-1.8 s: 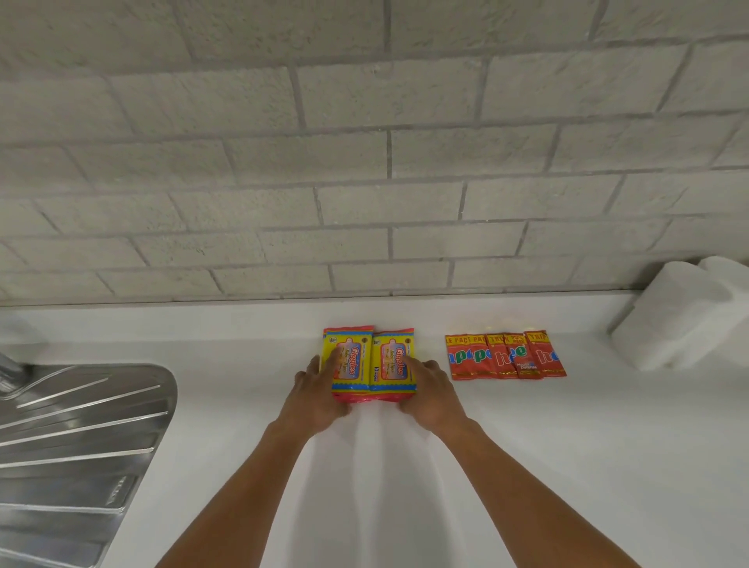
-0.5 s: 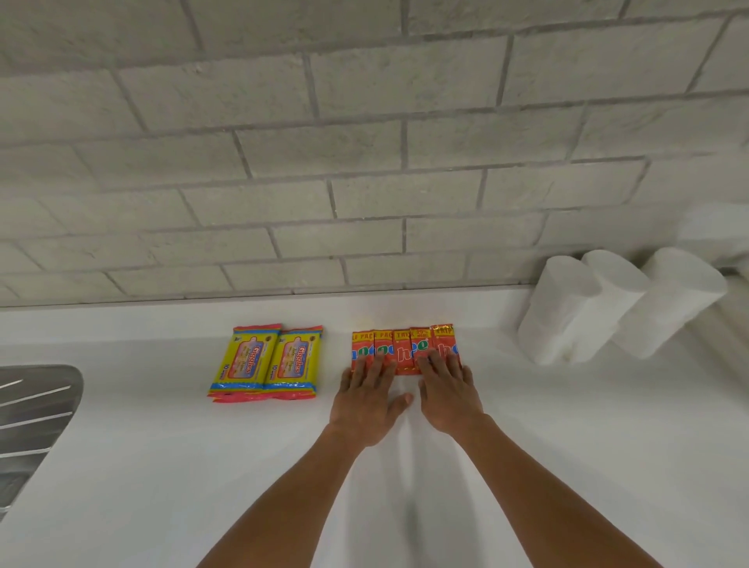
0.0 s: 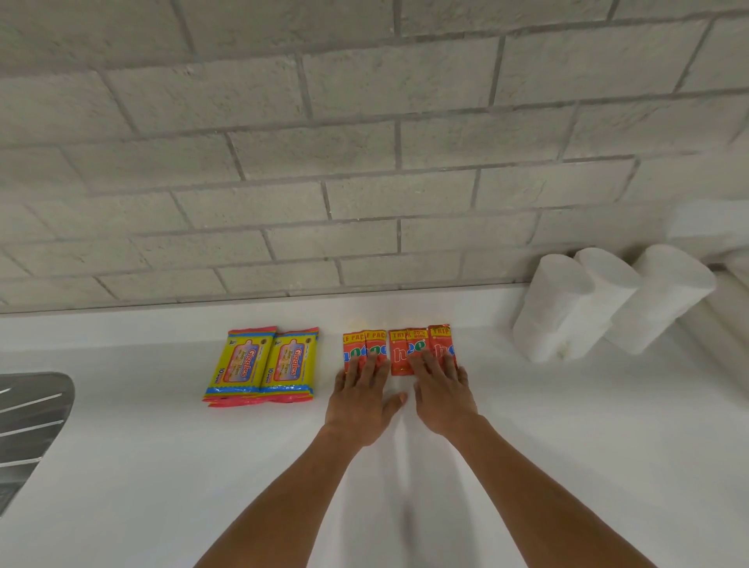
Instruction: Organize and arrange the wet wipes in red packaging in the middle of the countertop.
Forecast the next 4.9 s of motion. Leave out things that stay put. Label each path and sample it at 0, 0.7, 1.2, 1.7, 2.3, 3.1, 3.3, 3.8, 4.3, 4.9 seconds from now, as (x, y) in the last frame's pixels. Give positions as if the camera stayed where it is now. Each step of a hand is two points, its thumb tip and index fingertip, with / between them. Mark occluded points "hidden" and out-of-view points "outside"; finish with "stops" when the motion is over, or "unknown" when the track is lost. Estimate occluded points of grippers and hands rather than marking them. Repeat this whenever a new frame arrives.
left hand: (404, 393)/(384, 356) (396, 392)/(373, 353) (391, 393)/(370, 353) (403, 401)/(384, 362) (398, 397)/(379, 359) (411, 397)/(393, 359) (410, 398)/(393, 359) (410, 395)/(396, 359) (387, 379)/(359, 349) (392, 381)/(368, 348)
right hand: (412, 386)/(413, 349) (412, 390)/(407, 352) (412, 391)/(406, 352) (424, 389)/(422, 351) (423, 387)/(419, 352) (423, 387)/(423, 353) (424, 386)/(425, 352) (425, 385)/(424, 351) (433, 375)/(441, 347) (435, 374)/(442, 346)

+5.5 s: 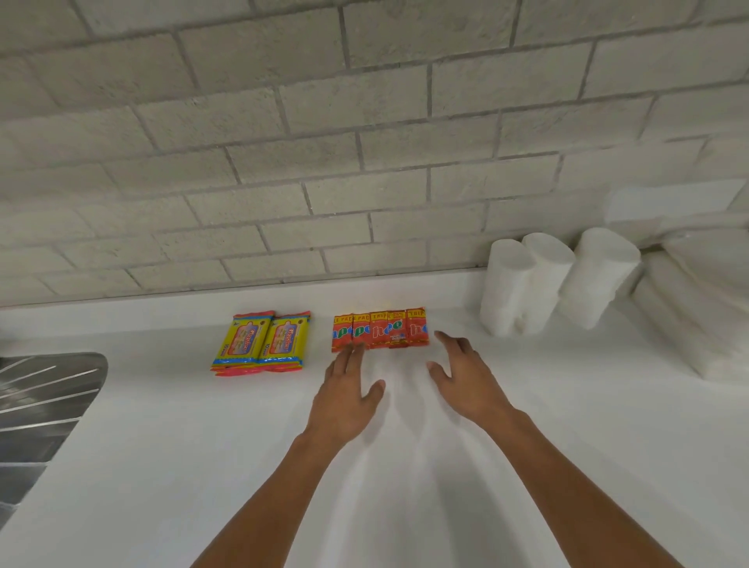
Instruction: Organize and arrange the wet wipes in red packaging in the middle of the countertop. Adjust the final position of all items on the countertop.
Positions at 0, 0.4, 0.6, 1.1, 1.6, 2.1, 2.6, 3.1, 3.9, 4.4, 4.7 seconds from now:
bunch of narrow white tissue rolls: (550, 281) (550, 281) (550, 281) (550, 281) (550, 281) (550, 278) (536, 281) (530, 283) (531, 282) (525, 286) (525, 286)
left hand: (382, 378)/(361, 339) (429, 403)/(408, 356) (453, 409)/(433, 362) (508, 383)/(486, 341) (534, 331)/(491, 291) (550, 319)/(501, 279) (530, 302)/(496, 276) (523, 297)/(491, 275) (529, 308)/(492, 279) (538, 337)/(492, 305) (586, 359)/(545, 320)
right hand: (430, 359)/(437, 329) (486, 382)/(496, 347) (510, 395)/(522, 360) (573, 373)/(585, 347) (619, 312)/(647, 284) (588, 308)/(590, 276) (558, 307)/(568, 278) (553, 299)/(562, 278) (565, 309)/(579, 284) (601, 326)/(608, 304) (642, 341)/(637, 317)

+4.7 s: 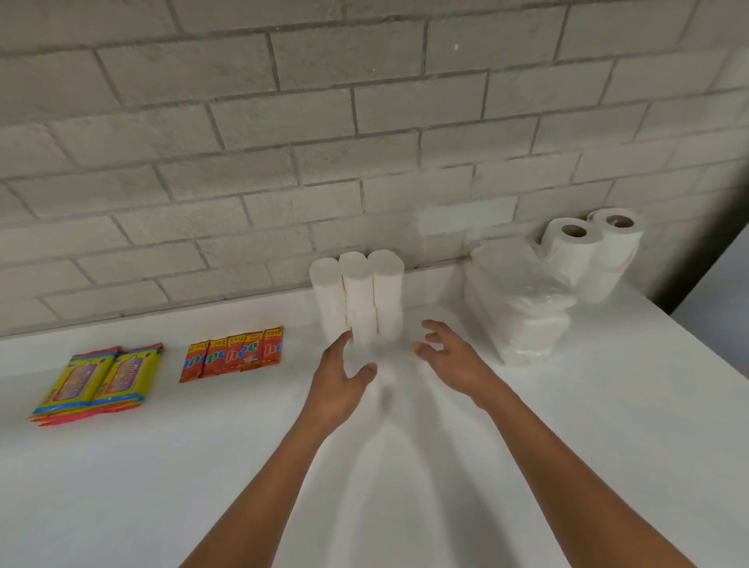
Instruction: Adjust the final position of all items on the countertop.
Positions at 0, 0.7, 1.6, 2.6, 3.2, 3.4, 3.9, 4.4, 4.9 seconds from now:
stack of plastic-wrapped white napkins: (518, 299) (518, 299) (527, 294) (499, 302) (496, 299) (497, 299) (498, 300) (497, 299) (490, 296)
left hand: (374, 361)/(348, 329) (507, 298)/(484, 277) (505, 264)/(497, 277) (473, 280)/(494, 291) (473, 274)/(493, 286) (473, 274)/(493, 287) (473, 273)/(500, 283) (474, 270)/(496, 279) (468, 279)/(452, 266)
right hand: (415, 340)/(423, 318) (579, 266)/(566, 257) (563, 262)/(536, 277) (528, 272)/(497, 289) (520, 271)/(492, 284) (520, 268)/(493, 284) (517, 270)/(489, 286) (513, 269)/(488, 285) (546, 281)/(536, 289)

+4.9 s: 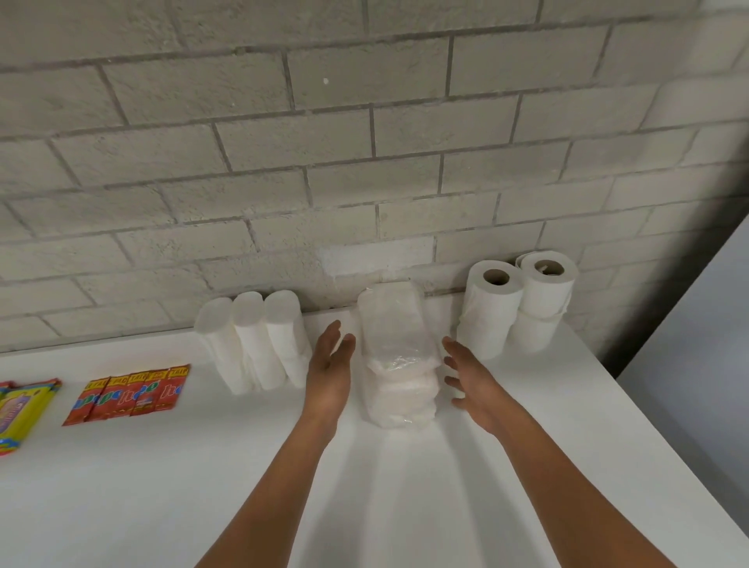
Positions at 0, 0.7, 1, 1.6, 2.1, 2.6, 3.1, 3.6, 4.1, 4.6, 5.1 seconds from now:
stack of plastic-wrapped white napkins: (398, 353) (398, 353) (398, 353) (398, 353) (398, 353) (398, 353) (398, 353) (398, 353) (398, 353) (402, 351) (417, 350)
stacked toilet paper rolls: (516, 303) (516, 303) (516, 303) (519, 305) (531, 302) stops
left hand: (349, 336)/(340, 318) (509, 359)/(482, 305) (528, 338)/(473, 292) (524, 324)/(476, 294) (538, 317)/(503, 289) (541, 314)/(495, 290) (540, 320)/(491, 288) (518, 288)/(506, 263) (351, 326)/(349, 313) (369, 331)/(397, 335) (385, 332)/(409, 338)
right hand: (445, 338)/(448, 341) (573, 364)/(571, 349) (595, 340)/(603, 324) (545, 332)/(568, 296) (549, 324)/(561, 294) (549, 324)/(555, 296) (555, 329)/(579, 298) (555, 324)/(544, 314) (470, 317)/(460, 315) (433, 327)/(402, 341) (440, 331)/(416, 341)

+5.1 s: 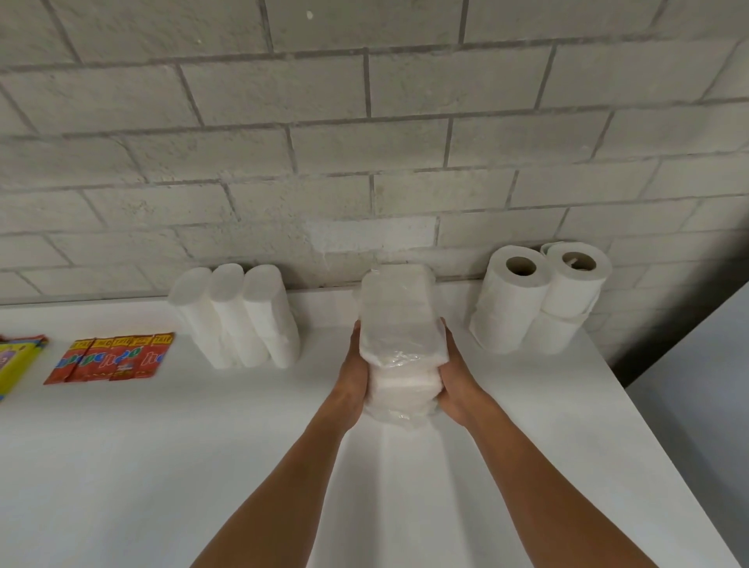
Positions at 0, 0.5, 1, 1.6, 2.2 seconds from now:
left hand: (368, 320)/(396, 327) (344, 329)/(343, 322) (336, 398)/(329, 371) (210, 373)/(195, 359) (221, 349)/(202, 312)
right hand: (430, 322)/(403, 331) (453, 330)/(442, 336) (436, 383)/(426, 364) (276, 371)/(302, 339) (255, 342)/(285, 310)

